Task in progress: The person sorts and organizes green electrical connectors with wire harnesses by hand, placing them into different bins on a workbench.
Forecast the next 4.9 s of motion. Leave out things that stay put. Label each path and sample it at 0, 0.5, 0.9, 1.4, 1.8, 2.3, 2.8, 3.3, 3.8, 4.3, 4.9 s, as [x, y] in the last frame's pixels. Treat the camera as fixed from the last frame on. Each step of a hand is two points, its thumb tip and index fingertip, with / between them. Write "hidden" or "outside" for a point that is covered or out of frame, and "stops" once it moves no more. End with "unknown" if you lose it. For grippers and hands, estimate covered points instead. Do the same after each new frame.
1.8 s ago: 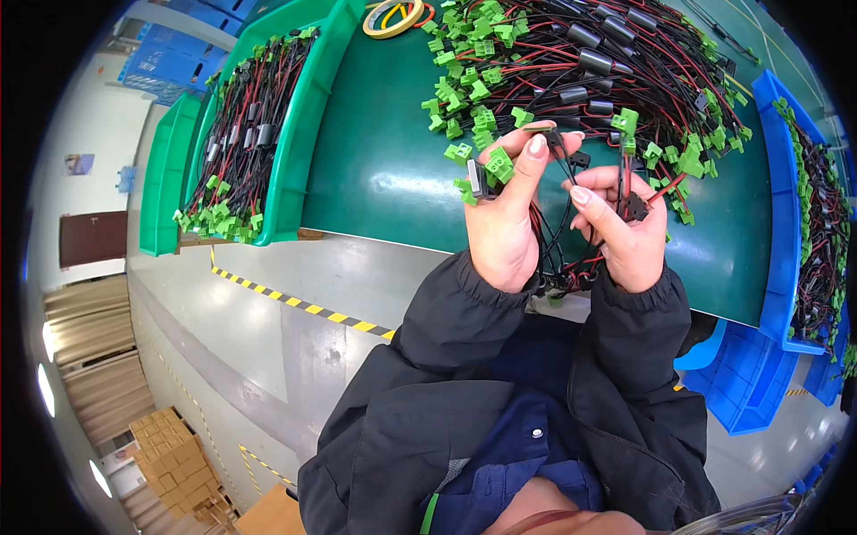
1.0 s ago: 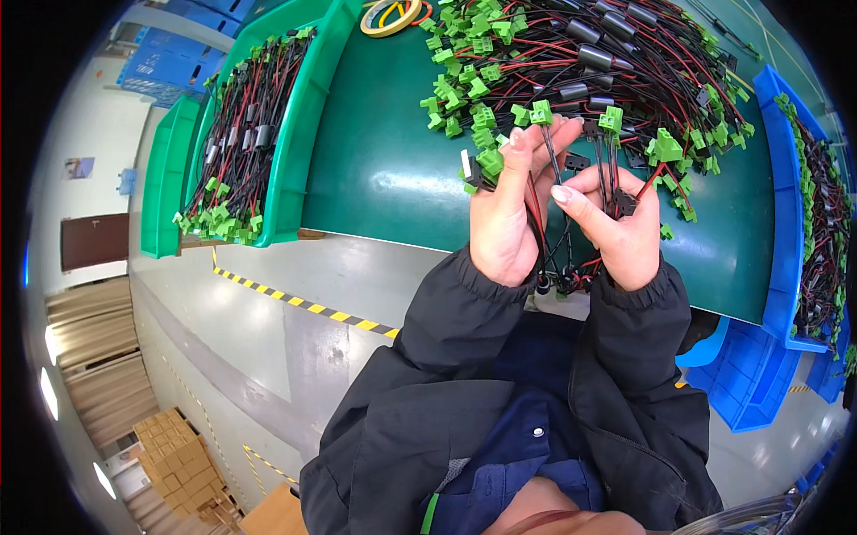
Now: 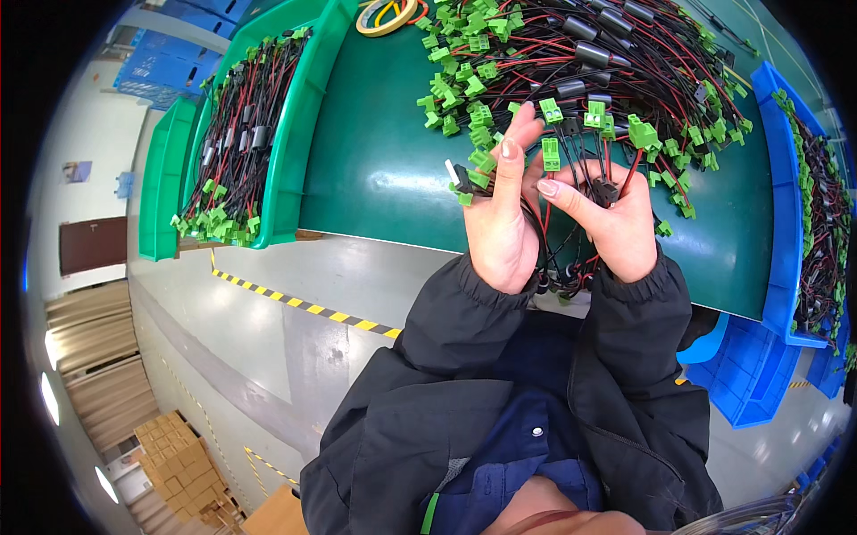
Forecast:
left hand: [504, 142]/[528, 117] [513, 138]/[542, 120] [517, 145]/[536, 125] [516, 142]/[542, 127] [506, 132]/[548, 113] [511, 149]/[539, 129] [545, 161]/[534, 144] [527, 147]/[551, 140] [522, 140]/[549, 130] [504, 131]/[563, 115] [482, 104]/[559, 86]
right hand: [549, 190]/[550, 181] [544, 187]/[546, 182] [546, 187]/[551, 182] [543, 193]/[547, 184] [537, 191]/[544, 185] [549, 183]/[555, 174] [548, 193]/[548, 166] [551, 195]/[545, 171] [560, 189]/[559, 164] [562, 172]/[562, 154] [547, 189]/[546, 168]

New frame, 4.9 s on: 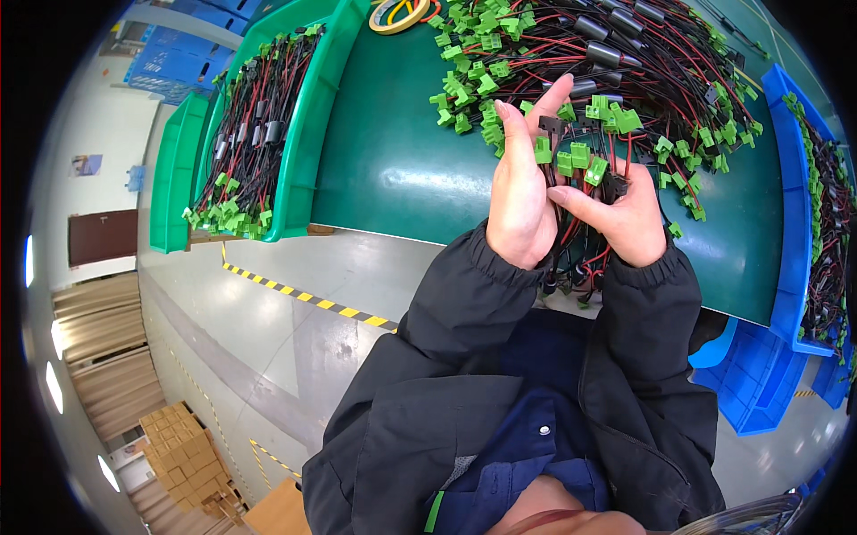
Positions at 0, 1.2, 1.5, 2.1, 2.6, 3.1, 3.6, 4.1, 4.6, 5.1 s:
bundle of red and black wire harnesses with green connectors: [578, 225] [590, 231] [586, 253] [577, 269] [576, 268] [570, 259] [571, 246] [556, 237] [579, 237] [590, 217]
left hand: [494, 102]/[571, 85] [581, 211]/[586, 192] [572, 210]/[581, 195] [514, 181]/[529, 187] [513, 166]/[523, 183] [515, 178]/[535, 139] [570, 184]/[572, 147] [555, 157]/[583, 163] [532, 118]/[583, 131] [518, 109]/[572, 106]
right hand: [559, 188]/[558, 167] [589, 187]/[588, 172] [599, 195]/[602, 150] [662, 173]/[635, 172] [626, 172]/[628, 187] [575, 145]/[574, 145] [552, 142]/[554, 114] [625, 213]/[574, 210] [582, 281]/[574, 245] [605, 238]/[607, 206]

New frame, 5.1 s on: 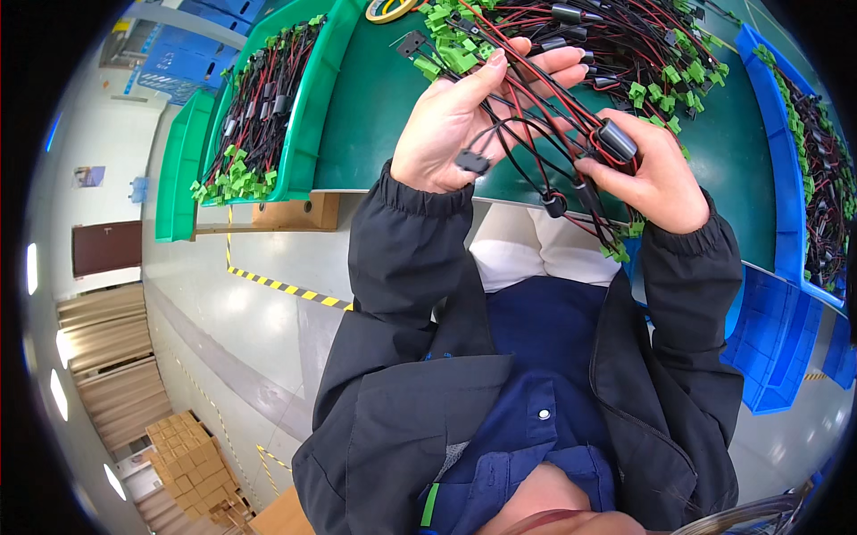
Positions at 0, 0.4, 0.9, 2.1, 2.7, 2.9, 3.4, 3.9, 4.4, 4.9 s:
bundle of red and black wire harnesses with green connectors: [569, 140] [561, 130] [598, 129] [624, 114] [635, 109] [628, 108] [605, 121] [647, 112] [649, 118] [588, 154]
single red and black wire harness with green connectors: hidden hidden [524, 204] [539, 215] [540, 219] [529, 212] [531, 214] [512, 221] [411, 242] [459, 234]
left hand: [489, 47]/[535, 41] [486, 35]/[518, 26] [485, 47]/[538, 53] [555, 168]/[562, 174] [541, 147]/[553, 151] [528, 134]/[540, 143] [521, 128]/[534, 140] [472, 116]/[512, 137] [351, 125]/[356, 151] [412, 113]/[438, 112]
right hand: [589, 167]/[587, 138] [537, 197]/[565, 134] [581, 170]/[584, 131] [595, 151]/[606, 118] [603, 136]/[603, 112] [599, 131]/[598, 109] [577, 157]/[585, 130] [630, 112]/[622, 102] [615, 137]/[595, 119] [571, 171]/[553, 129]

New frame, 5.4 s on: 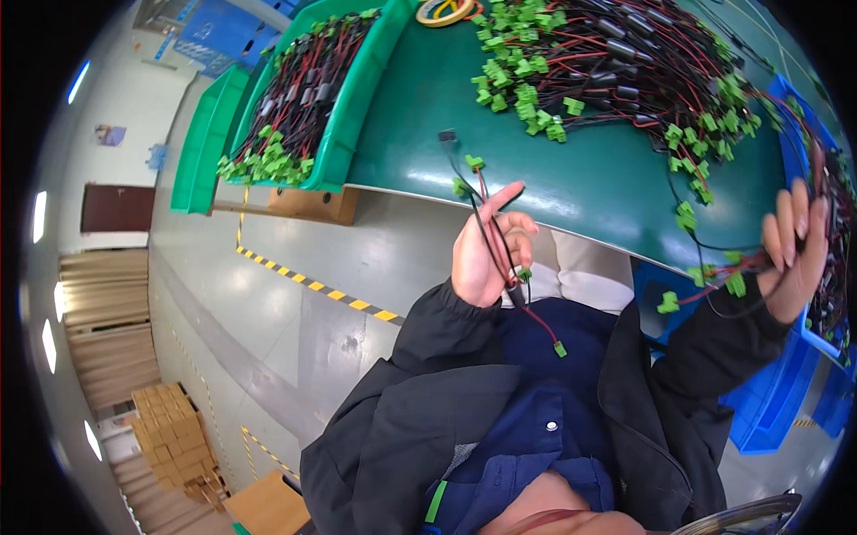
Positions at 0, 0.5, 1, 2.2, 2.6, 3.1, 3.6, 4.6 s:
bundle of red and black wire harnesses with green connectors: [797, 234] [809, 245] [826, 279] hidden [843, 224] [838, 203] hidden [595, 124]
single red and black wire harness with green connectors: [512, 284] [565, 261] [571, 247] outside outside outside outside hidden
left hand: [486, 200]/[526, 190] [551, 262]/[615, 271] [564, 245]/[620, 270] outside outside outside outside outside
right hand: [815, 202]/[800, 151] [824, 253]/[822, 193] [845, 302]/[848, 247] unknown

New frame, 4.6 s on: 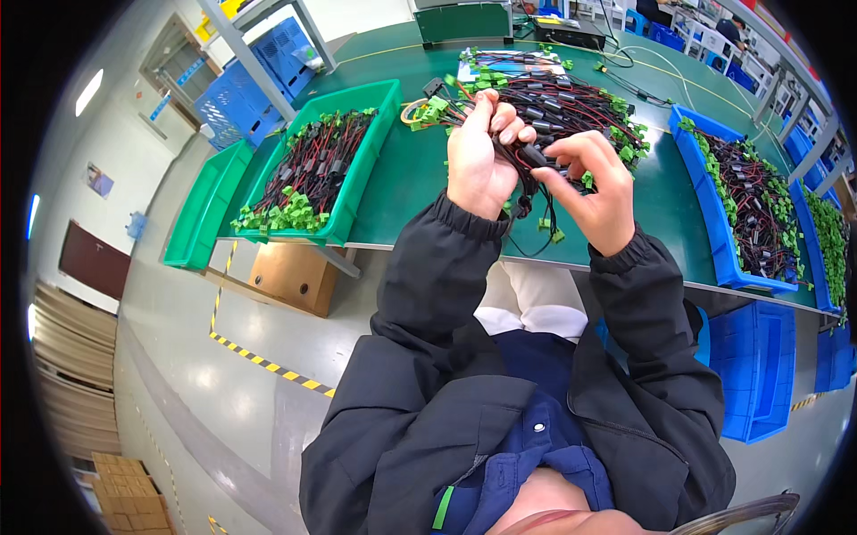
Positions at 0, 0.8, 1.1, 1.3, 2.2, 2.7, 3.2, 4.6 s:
bundle of red and black wire harnesses with green connectors: [522, 158] [550, 187] [508, 184] [480, 195] [304, 139] [323, 169] hidden hidden
left hand: [490, 92]/[504, 94] [528, 97]/[574, 123] [432, 84]/[480, 80] [387, 99]/[430, 88] [330, 109]/[327, 113] [324, 169]/[324, 135] [438, 249]/[457, 197] [467, 274]/[482, 225]
right hand: [545, 172]/[553, 148] [575, 79]/[561, 78] [524, 211]/[494, 222] [509, 245]/[488, 259] [540, 226]/[521, 220] [576, 226]/[557, 219] [581, 131]/[566, 119] [530, 98]/[530, 87]

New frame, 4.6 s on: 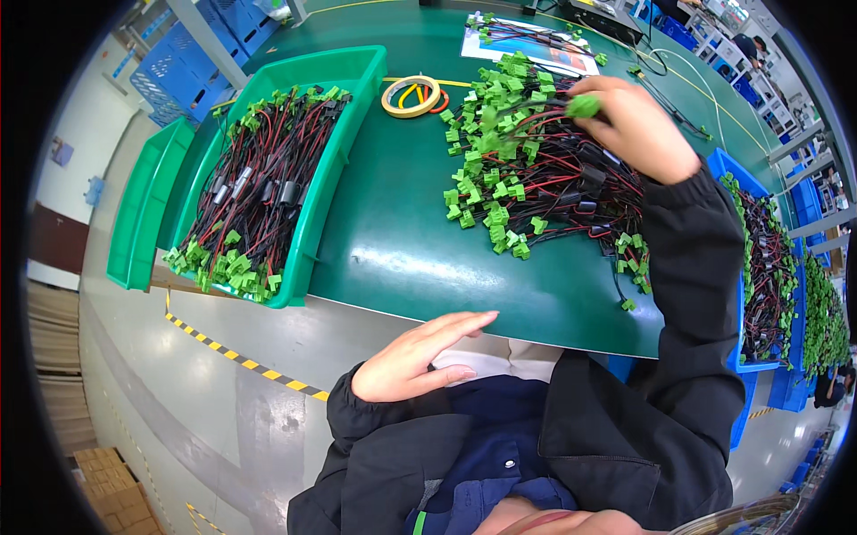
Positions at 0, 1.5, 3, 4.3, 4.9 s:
small bunch of red and black wire harnesses with green connectors: [569, 114] [788, 292] [581, 327] [559, 330] [563, 329]
left hand: [466, 374]/[490, 316] [465, 367]/[475, 309] [575, 264]/[606, 256] [578, 289]/[581, 262] [577, 291]/[576, 289]
right hand: [573, 124]/[575, 106] [842, 278]/[836, 268] [605, 290]/[603, 262] [598, 294]/[607, 261] [587, 285]/[591, 255]

